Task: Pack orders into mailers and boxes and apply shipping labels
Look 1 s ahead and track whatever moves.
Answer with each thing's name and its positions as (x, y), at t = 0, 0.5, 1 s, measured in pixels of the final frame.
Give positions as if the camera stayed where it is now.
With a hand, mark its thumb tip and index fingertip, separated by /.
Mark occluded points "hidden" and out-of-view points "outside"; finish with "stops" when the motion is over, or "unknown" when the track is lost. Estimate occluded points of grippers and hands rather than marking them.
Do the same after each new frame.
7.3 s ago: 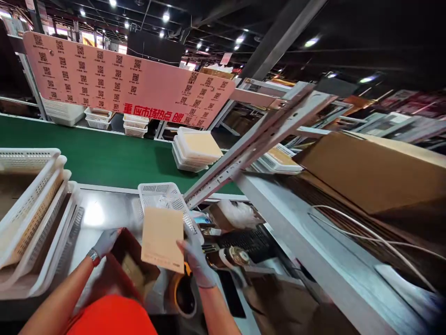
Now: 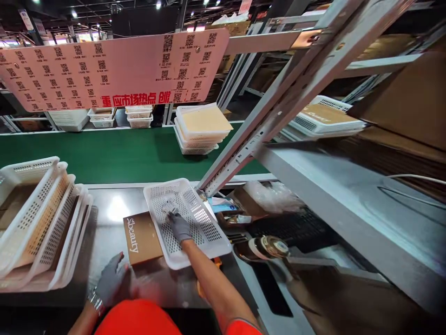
white shipping label: hidden (124, 236) (116, 252)
left hand: (129, 262)/(126, 254) (142, 250)/(144, 250) (140, 266)/(142, 265)

